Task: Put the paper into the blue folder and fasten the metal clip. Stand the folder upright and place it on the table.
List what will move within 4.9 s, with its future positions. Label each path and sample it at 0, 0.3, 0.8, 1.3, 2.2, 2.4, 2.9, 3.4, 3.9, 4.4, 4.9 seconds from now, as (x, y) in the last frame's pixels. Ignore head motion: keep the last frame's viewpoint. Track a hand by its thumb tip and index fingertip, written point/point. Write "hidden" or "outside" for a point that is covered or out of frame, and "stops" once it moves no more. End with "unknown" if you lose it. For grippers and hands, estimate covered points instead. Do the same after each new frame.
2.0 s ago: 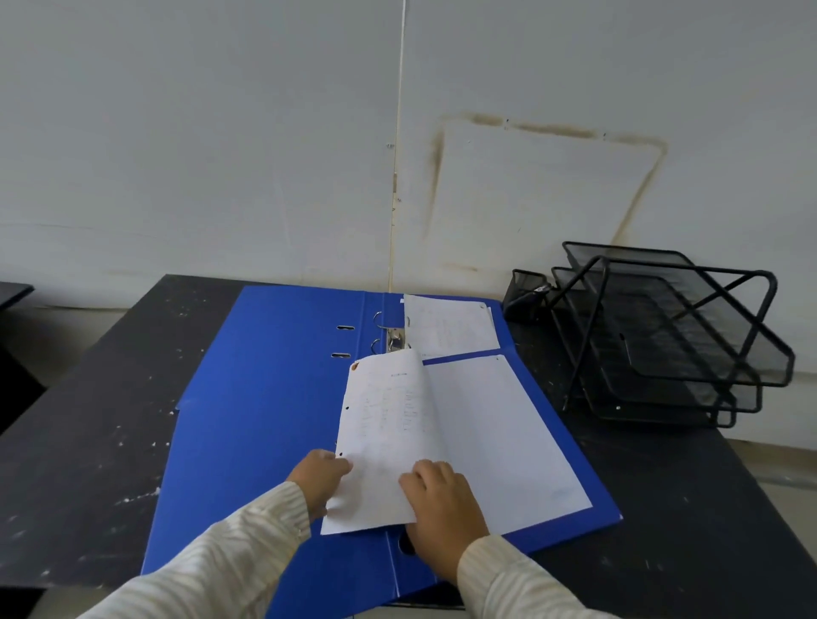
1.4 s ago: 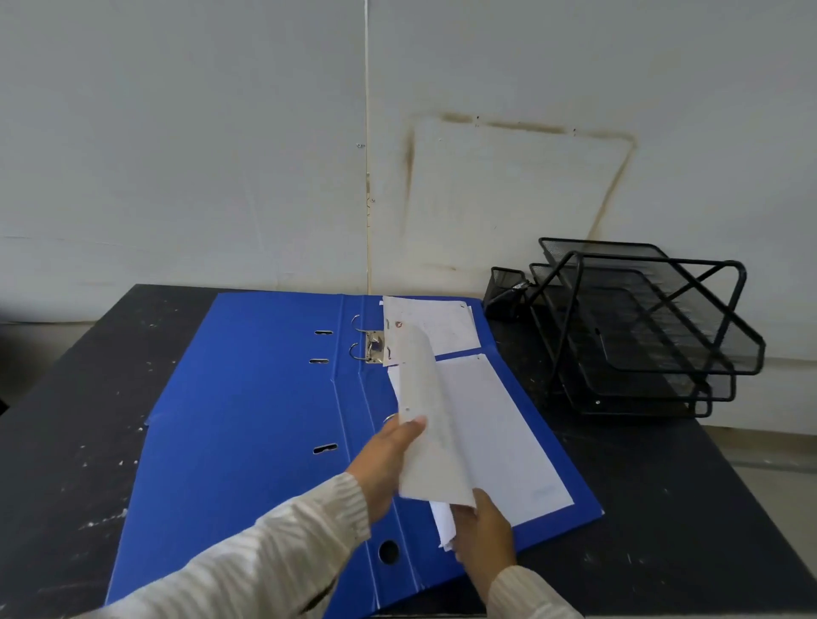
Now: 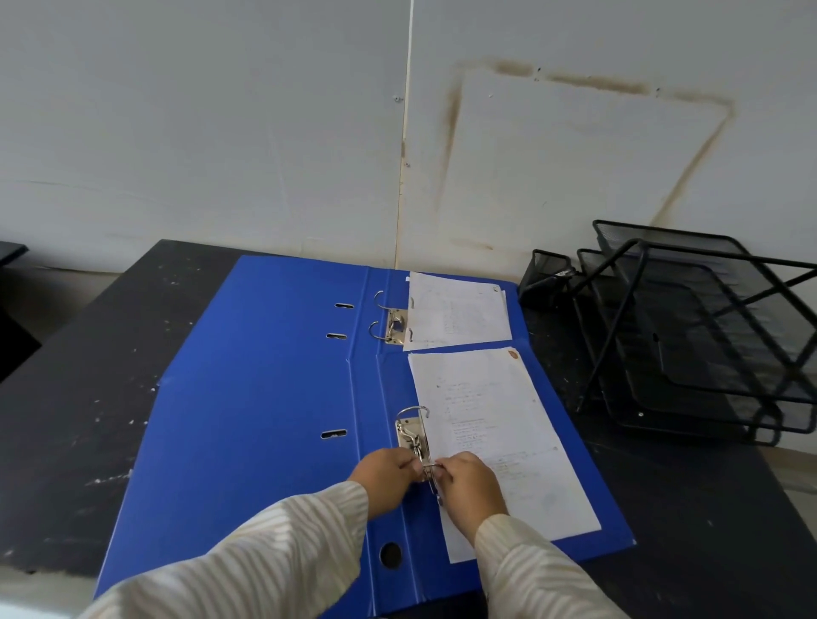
blue lever arch folder: (364, 459) (364, 459) (364, 459) (374, 475) (343, 488) (328, 503) (355, 508) (462, 447) (489, 453) (478, 450) (476, 446)
left hand: (414, 458)/(413, 477) (415, 458)/(414, 468) (351, 478)/(350, 459) (185, 525)/(183, 504) (83, 464)/(108, 465) (139, 437)/(162, 425) (330, 422)/(331, 367) (398, 433)/(380, 414) (418, 432)/(391, 425) (422, 442)/(389, 425) (409, 408)/(396, 399)
right hand: (441, 460)/(434, 468) (447, 468)/(439, 473) (410, 475)/(416, 441) (332, 526)/(334, 484) (250, 508)/(281, 479) (193, 467)/(215, 448) (324, 400)/(324, 351) (527, 394)/(506, 363) (603, 455)/(587, 425) (503, 471)/(504, 434) (441, 437)/(431, 399)

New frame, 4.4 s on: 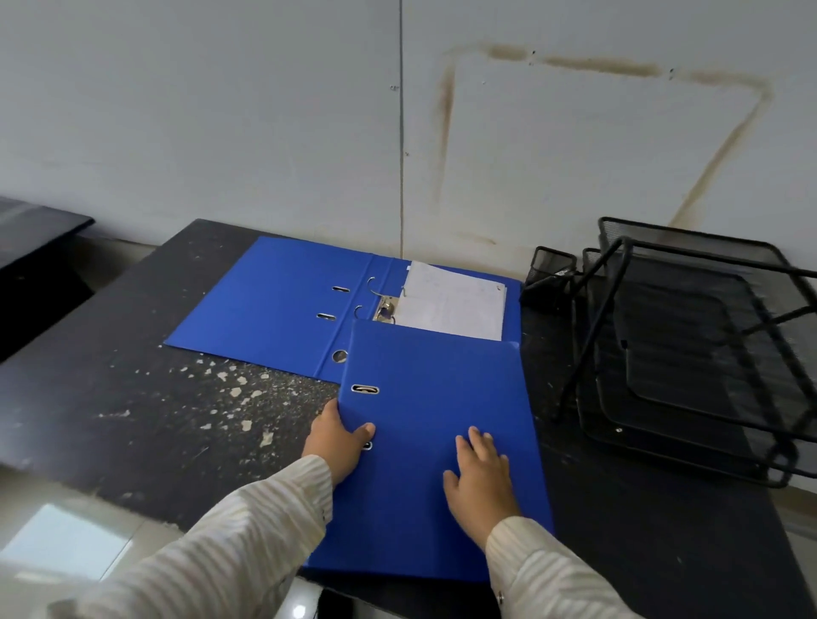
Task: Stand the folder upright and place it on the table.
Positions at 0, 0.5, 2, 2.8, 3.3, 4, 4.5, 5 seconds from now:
left hand: (371, 423)/(348, 404) (366, 390)/(359, 380) (350, 397)/(353, 381) (365, 369)/(351, 381) (368, 370)/(347, 377) (371, 398)/(354, 377) (370, 406)/(345, 379) (369, 404)/(355, 384)
right hand: (447, 463)/(460, 429) (390, 421)/(391, 384) (374, 455)/(383, 412) (363, 421)/(378, 368) (366, 423)/(376, 371) (383, 452)/(389, 406) (379, 467)/(384, 414) (384, 469)/(389, 418)

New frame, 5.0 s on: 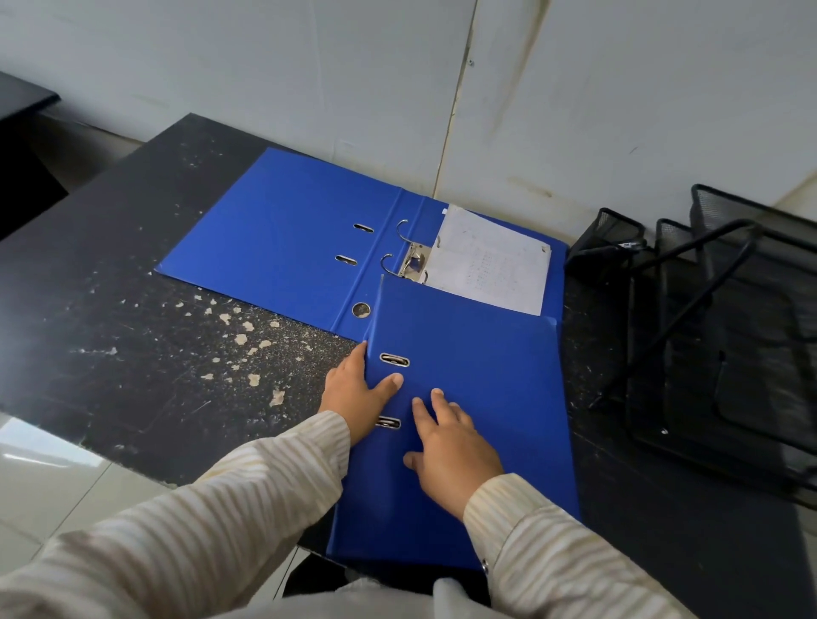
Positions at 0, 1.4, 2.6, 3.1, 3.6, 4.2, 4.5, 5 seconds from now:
blue lever arch folder: (460, 419) (482, 439) (439, 333) (436, 359) (436, 366) (449, 362) (439, 356) (430, 345)
left hand: (398, 374)/(381, 346) (412, 397)/(420, 379) (356, 436)/(372, 339) (351, 421)/(399, 335) (361, 413)/(411, 336) (349, 433)/(407, 365) (355, 434)/(403, 380) (363, 445)/(407, 379)
right hand: (411, 448)/(418, 390) (401, 452)/(443, 393) (338, 427)/(396, 380) (323, 396)/(457, 354) (330, 411)/(467, 357) (333, 438)/(463, 385) (340, 431)/(450, 375) (346, 432)/(449, 371)

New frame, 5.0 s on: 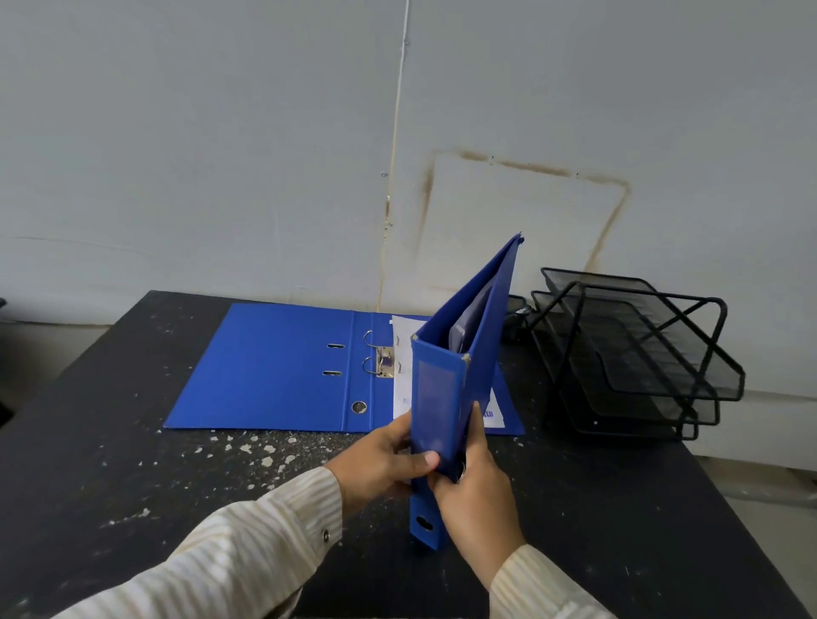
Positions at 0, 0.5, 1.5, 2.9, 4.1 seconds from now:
blue lever arch folder: (457, 383) (396, 341) (183, 290) stops
left hand: (441, 458)/(446, 414) (402, 427)/(397, 379) (113, 317)/(113, 281) (84, 297)/(74, 258) (86, 329)/(83, 311)
right hand: (424, 460)/(474, 394) (383, 438)/(416, 360) (108, 332)/(120, 276) (85, 314)/(108, 269) (103, 336)/(119, 304)

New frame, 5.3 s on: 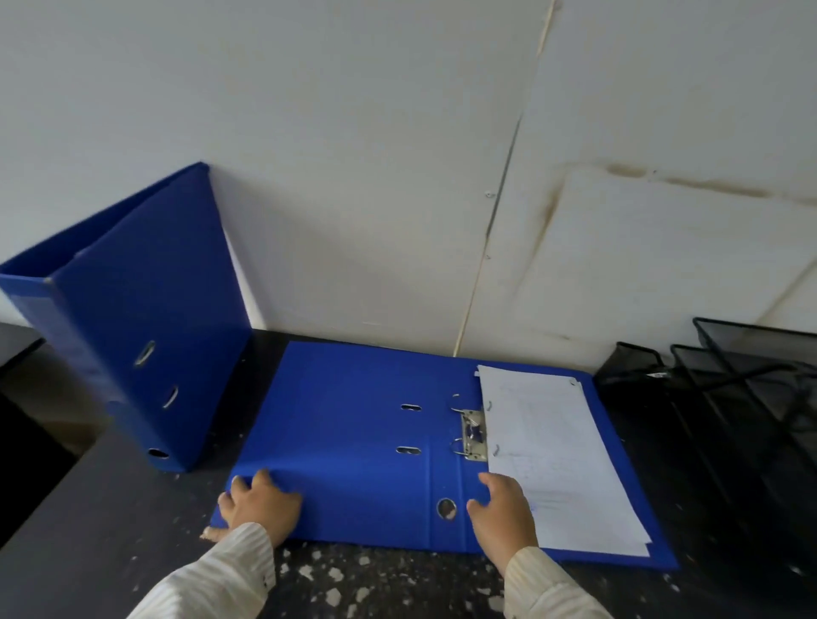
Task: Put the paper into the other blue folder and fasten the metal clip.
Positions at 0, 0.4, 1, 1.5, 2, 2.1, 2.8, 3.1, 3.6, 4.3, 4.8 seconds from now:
left hand: (295, 492)/(265, 471) (415, 482)/(395, 448) (454, 478)/(447, 438) (450, 475)/(446, 439) (452, 471)/(447, 438) (451, 470)/(445, 439) (467, 438)/(471, 445) (475, 439)/(482, 450) (475, 439)/(475, 442) (344, 490)/(344, 480) (253, 494)/(231, 475)
right hand: (470, 495)/(478, 471) (500, 484)/(509, 453) (494, 485)/(508, 454) (491, 382)/(480, 383) (501, 400)/(504, 387) (505, 427)/(511, 409) (494, 471)/(496, 452) (494, 471)/(498, 452) (493, 473)/(502, 445) (443, 532)/(450, 490) (403, 520)/(425, 489)

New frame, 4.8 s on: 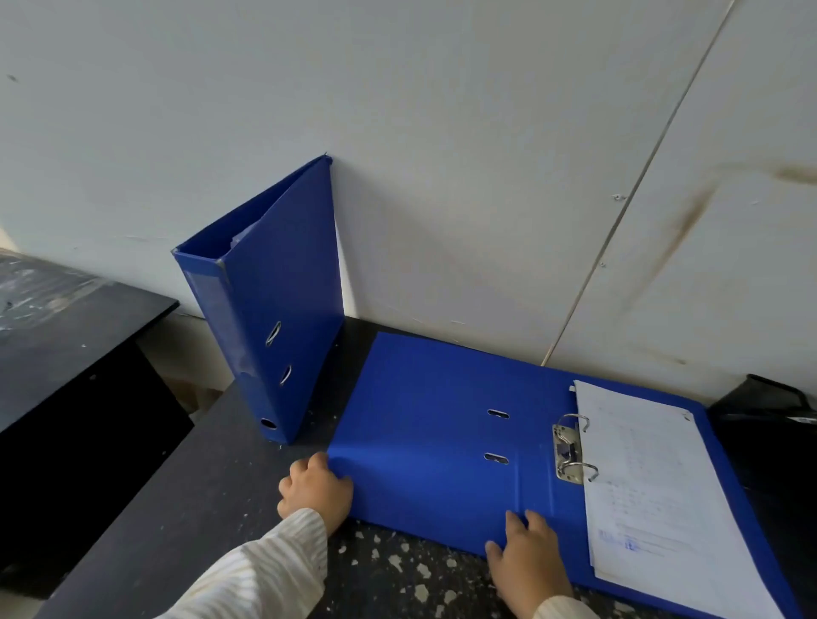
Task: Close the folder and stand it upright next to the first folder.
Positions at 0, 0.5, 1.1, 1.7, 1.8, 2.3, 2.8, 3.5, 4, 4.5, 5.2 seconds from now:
blue lever arch folder: (534, 459) (528, 455) (524, 454) (561, 459) (564, 462) (634, 466) (650, 464) (631, 480) (612, 493) stops
left hand: (343, 474)/(323, 451) (333, 453)/(323, 455) (346, 396)/(358, 399) (520, 467)/(484, 391) (547, 485)/(519, 423) (594, 527)/(609, 458) (582, 561)/(605, 490) (513, 559)/(556, 499) (504, 579)/(544, 520) (551, 557)/(531, 490) (535, 425)/(538, 403)
right hand: (486, 528)/(508, 500) (483, 524)/(508, 500) (500, 515)/(514, 496) (577, 527)/(585, 517) (604, 537)/(612, 530) (691, 575)/(712, 552) (764, 570)/(743, 572) (764, 570)/(747, 555) (741, 592)/(730, 587) (691, 571)/(695, 536) (568, 465)/(564, 437)

